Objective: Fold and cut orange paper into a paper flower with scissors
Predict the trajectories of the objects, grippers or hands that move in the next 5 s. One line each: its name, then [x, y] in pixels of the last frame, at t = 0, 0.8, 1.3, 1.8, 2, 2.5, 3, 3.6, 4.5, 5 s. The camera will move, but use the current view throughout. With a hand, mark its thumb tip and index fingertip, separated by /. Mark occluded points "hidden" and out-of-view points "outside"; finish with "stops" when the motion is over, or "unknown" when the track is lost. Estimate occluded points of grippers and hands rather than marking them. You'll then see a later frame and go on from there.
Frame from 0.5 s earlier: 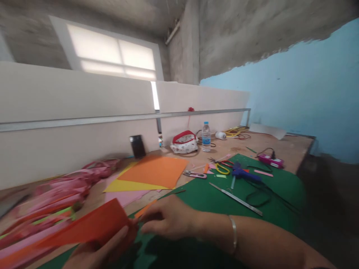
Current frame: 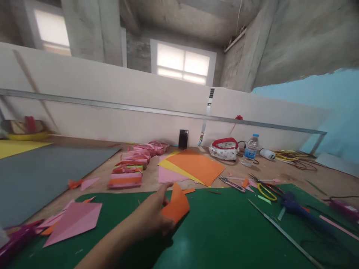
folded orange paper: [176, 207] [180, 208] [182, 218] [182, 221] [184, 222] [184, 213] [183, 206] [178, 222] stops
slim metal craft knife: [280, 230] [279, 224] [220, 221] [208, 233] [207, 234] [196, 235] [196, 238] [185, 240] [184, 240] [171, 242]
left hand: [171, 226]/[175, 190] [170, 222]/[170, 226] [172, 227]/[174, 230] [174, 223]/[178, 214] [180, 223]/[191, 229] unknown

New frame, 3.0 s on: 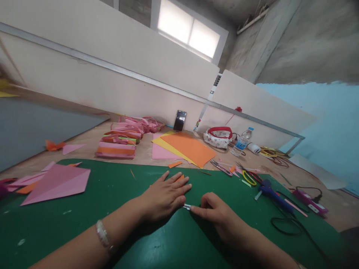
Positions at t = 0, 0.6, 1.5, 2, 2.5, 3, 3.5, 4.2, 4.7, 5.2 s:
folded orange paper: [178, 180] [173, 193] [173, 193] [174, 194] [173, 194] [176, 193] [168, 194] [179, 190] [175, 169] [173, 167]
slim metal craft knife: [189, 207] [179, 207] [178, 208] [165, 209] [138, 243] [218, 169] [243, 191] stops
left hand: [188, 199]/[193, 187] [165, 196]/[177, 194] [153, 202]/[170, 199] [158, 198]/[170, 200] [158, 199]/[170, 199] [164, 207]/[170, 188] [139, 161]/[134, 153] [177, 179]/[167, 190] [165, 152]/[160, 161] [174, 155]/[173, 160]
right hand: [200, 218]/[190, 213] [193, 216]/[182, 213] [193, 216]/[179, 211] [180, 221]/[168, 213] [163, 240]/[165, 235] [220, 188]/[212, 181] [179, 187]/[178, 187] [186, 184]/[186, 189] [192, 167]/[197, 172] [184, 176]/[177, 166]

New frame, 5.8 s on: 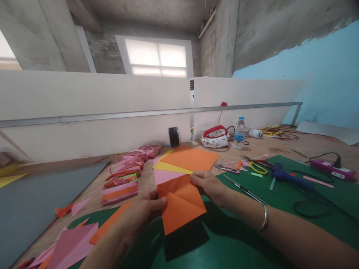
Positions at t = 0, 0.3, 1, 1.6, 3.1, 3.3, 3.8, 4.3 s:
folded orange paper: [181, 203] [178, 200] [173, 205] [169, 208] [185, 210] [187, 201] [186, 201] [177, 204]
left hand: [174, 199]/[177, 187] [171, 191]/[175, 187] [169, 187]/[174, 193] [171, 187]/[174, 191] [192, 203]/[188, 215] [193, 211]/[190, 216] [188, 208]/[189, 214] [184, 199]/[184, 204]
right hand: [187, 176]/[196, 185] [188, 176]/[195, 185] [194, 183]/[181, 180] [182, 214]/[180, 219] [185, 193]/[185, 200] [188, 186]/[188, 193] [188, 185]/[189, 191] [181, 209]/[184, 201]

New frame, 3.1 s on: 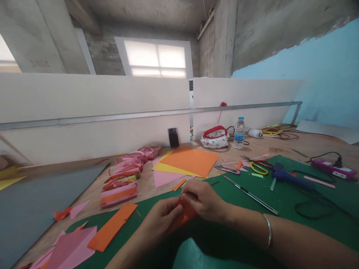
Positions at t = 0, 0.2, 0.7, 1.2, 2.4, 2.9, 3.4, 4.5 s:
folded orange paper: [184, 213] [186, 203] [186, 203] [177, 207] [174, 203] [178, 207] [176, 197] [191, 213]
left hand: [191, 205]/[188, 217] [192, 213]/[190, 219] [188, 210]/[189, 216] [183, 202]/[184, 207] [177, 191]/[179, 196] [183, 196]/[183, 201] unknown
right hand: [185, 196]/[184, 202] [187, 188]/[187, 195] [188, 187]/[188, 192] [181, 211]/[183, 204] [188, 199]/[202, 205] [186, 200]/[190, 207] [181, 186]/[181, 191] [184, 183]/[186, 188]

